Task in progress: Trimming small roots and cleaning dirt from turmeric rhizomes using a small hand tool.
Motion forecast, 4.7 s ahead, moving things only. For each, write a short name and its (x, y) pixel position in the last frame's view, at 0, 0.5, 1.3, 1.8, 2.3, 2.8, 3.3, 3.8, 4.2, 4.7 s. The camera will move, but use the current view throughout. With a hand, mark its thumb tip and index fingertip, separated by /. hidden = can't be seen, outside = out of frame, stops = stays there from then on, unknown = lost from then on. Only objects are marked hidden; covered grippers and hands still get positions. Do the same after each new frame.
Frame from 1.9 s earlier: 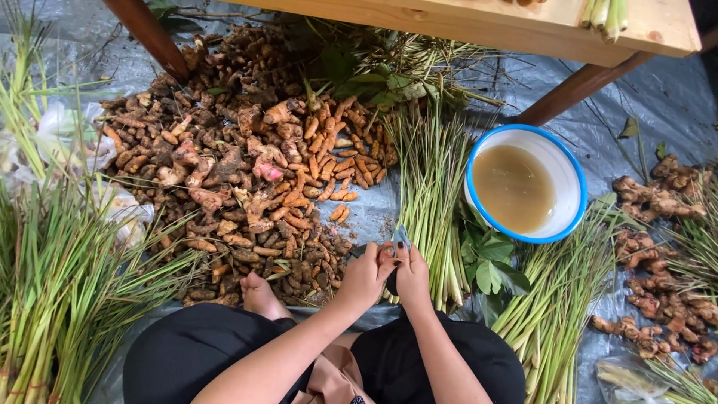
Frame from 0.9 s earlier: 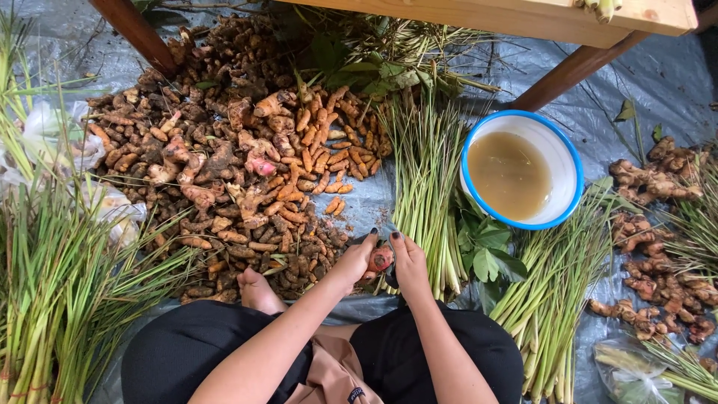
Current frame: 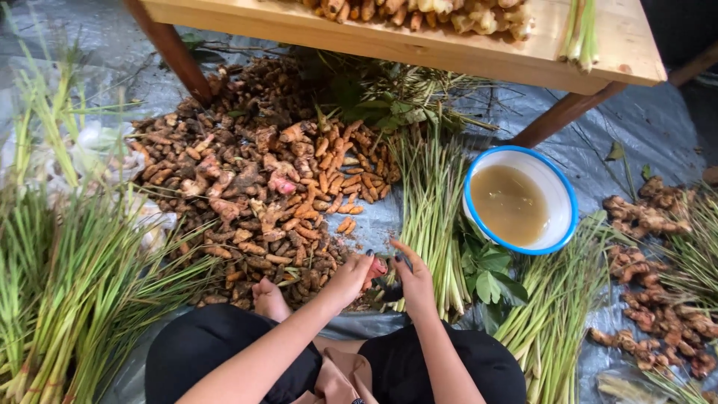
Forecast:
blue-gray scrubbing cloth: (394, 283) (388, 300) (396, 288) (391, 220) (351, 1) outside (354, 86) (390, 243) (411, 262) (397, 262)
small round pink rhizome: (376, 269) (375, 273) (390, 266) (381, 199) outside outside outside hidden hidden hidden
left hand: (371, 252)/(379, 272) (361, 278)/(363, 276) (367, 246)/(371, 238) (335, 208)/(349, 228) (367, 222)/(366, 216) (377, 230)/(378, 225) (347, 203)/(360, 203) (370, 245)/(373, 238) (318, 225)/(335, 219) (286, 192)/(292, 187)
right hand: (394, 261)/(392, 242) (376, 287)/(373, 261) (398, 275)/(386, 264) (381, 205)/(389, 198) outside outside (339, 63)/(346, 46) (397, 245)/(394, 238) (436, 254)/(429, 250) (423, 253)/(415, 251)

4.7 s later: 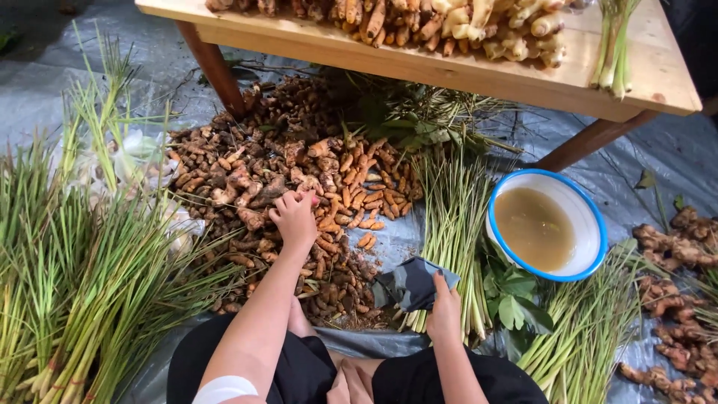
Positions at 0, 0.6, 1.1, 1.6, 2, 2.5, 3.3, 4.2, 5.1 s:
blue-gray scrubbing cloth: (413, 284) (423, 265) (402, 275) (403, 268) (416, 268) (401, 264) (415, 265) (412, 269) (388, 272)
knobby pink-tipped rhizome: (307, 193) (384, 238) (383, 276) (394, 271) (403, 267) (398, 267) (390, 267) (394, 281) (377, 257)
left hand: (308, 208)/(314, 203) (371, 230)/(378, 226) (388, 269)/(388, 264) (389, 281)/(392, 264) (400, 281)/(405, 259) (385, 256)/(391, 258) (385, 254)/(395, 254) (391, 267)/(397, 282) (366, 251)/(377, 253)
right hand: (440, 277)/(432, 274) (444, 262)/(427, 256) (410, 281)/(409, 275) (395, 275)/(401, 271) (414, 263)/(417, 259) (392, 274)/(400, 264) (422, 262)/(426, 256) (417, 261)/(412, 266) (387, 281)/(386, 275)

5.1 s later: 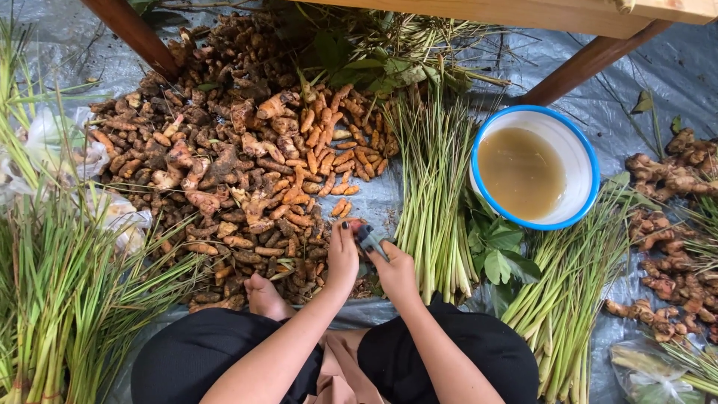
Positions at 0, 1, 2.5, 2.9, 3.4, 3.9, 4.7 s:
blue-gray scrubbing cloth: (372, 241) (410, 231) (388, 226) (387, 226) (406, 227) (378, 231) (395, 231)
knobby pink-tipped rhizome: (356, 230) (369, 235) (365, 232) (368, 236) (377, 239) stops
left hand: (344, 222)/(359, 222) (359, 224)/(363, 227) (380, 230)/(367, 217) (372, 230)/(367, 229) (365, 225)/(370, 229) (379, 237)/(379, 231) (381, 234)/(372, 217)
right hand: (372, 252)/(370, 245) (413, 230)/(411, 220) (382, 235)/(379, 224) (379, 239)/(386, 222) (413, 222)/(405, 225) (386, 234)/(381, 233) (387, 230)/(389, 230)

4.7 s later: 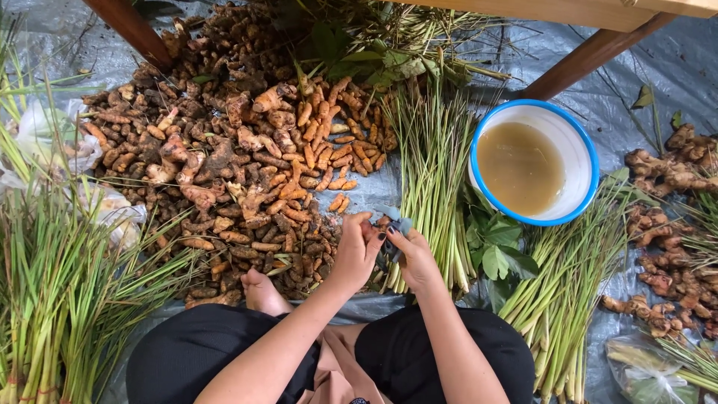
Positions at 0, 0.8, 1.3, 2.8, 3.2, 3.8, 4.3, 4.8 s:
blue-gray scrubbing cloth: (394, 228) (387, 241) (414, 222) (400, 225) (411, 228) (410, 226) (395, 229) (382, 243)
knobby pink-tipped rhizome: (372, 231) (367, 244) (379, 232) (381, 231) (387, 236) (378, 235) (387, 250) (372, 228)
left hand: (381, 230)/(371, 213) (365, 219)/(375, 238) (365, 225)/(366, 208) (394, 236)/(382, 204) (384, 237)/(384, 225) (383, 241)/(379, 227) (389, 259)/(385, 255) (369, 227)/(371, 233)
right hand: (386, 227)/(387, 227) (380, 236)/(381, 230) (417, 221)/(415, 212) (395, 230)/(394, 222) (415, 226)/(403, 232) (414, 222)/(407, 209) (403, 228)/(397, 231) (382, 240)/(379, 221)

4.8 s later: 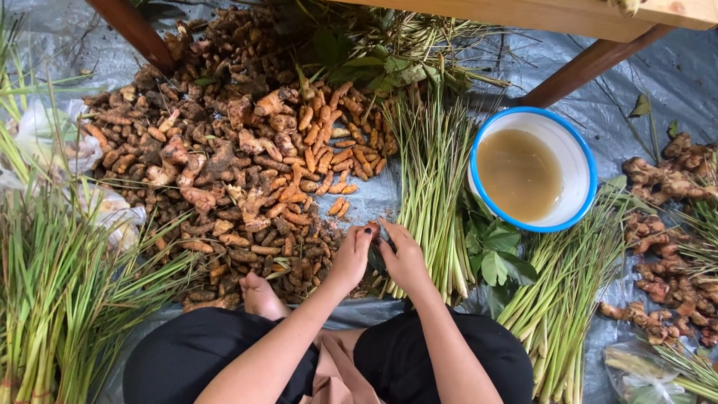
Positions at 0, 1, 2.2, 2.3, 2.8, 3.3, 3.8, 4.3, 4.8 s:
blue-gray scrubbing cloth: (381, 245) (392, 242) (357, 236) (357, 240) (368, 247) (378, 252) (379, 256) (384, 259) (360, 202)
knobby pink-tipped rhizome: (371, 230) (375, 241) (349, 233) (345, 230) (361, 248) (354, 239) (359, 235) (354, 252) (303, 184)
left hand: (368, 229)/(371, 235) (364, 225)/(375, 243) (337, 219)/(349, 232) (329, 218)/(343, 232) (361, 221)/(367, 226) (338, 214)/(354, 224) (351, 213)/(358, 215) (360, 225)/(367, 239) (301, 189)/(312, 169)
right hand: (381, 242)/(378, 223) (368, 250)/(379, 237) (361, 253)/(349, 248) (359, 255)/(347, 251) (385, 232)/(382, 224) (353, 257)/(372, 246) (365, 256)/(364, 260) (368, 266)/(377, 240) (338, 205)/(345, 179)

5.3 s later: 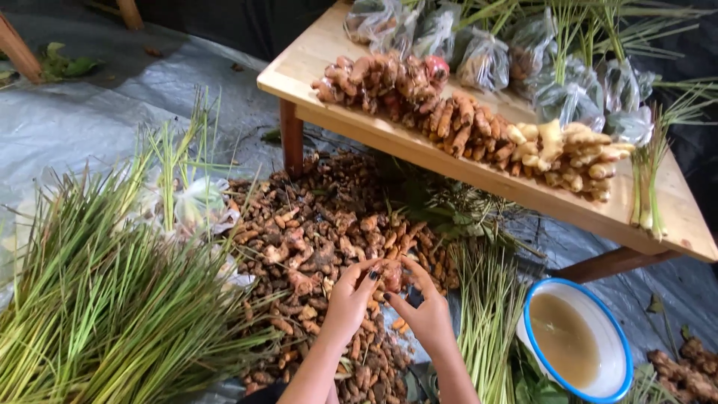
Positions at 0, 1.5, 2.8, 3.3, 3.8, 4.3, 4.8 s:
blue-gray scrubbing cloth: (413, 296) (419, 78) outside outside outside (468, 390) (442, 364)
knobby pink-tipped rhizome: (390, 275) (393, 58) hidden hidden hidden hidden hidden
branched tan rhizome: (335, 293) (335, 293) (335, 293) (335, 293) (336, 282) (412, 330) (428, 368)
left hand: (371, 279)/(376, 258) (368, 276)/(373, 262) (347, 330)/(354, 318) (320, 309)/(325, 303) (338, 291)/(320, 291) (405, 336)/(396, 322) (426, 368)/(421, 358)
right hand: (390, 301)/(402, 259) (405, 64)/(406, 55) outside outside outside/(486, 400) (475, 390)/(478, 377) (440, 370)/(439, 360)

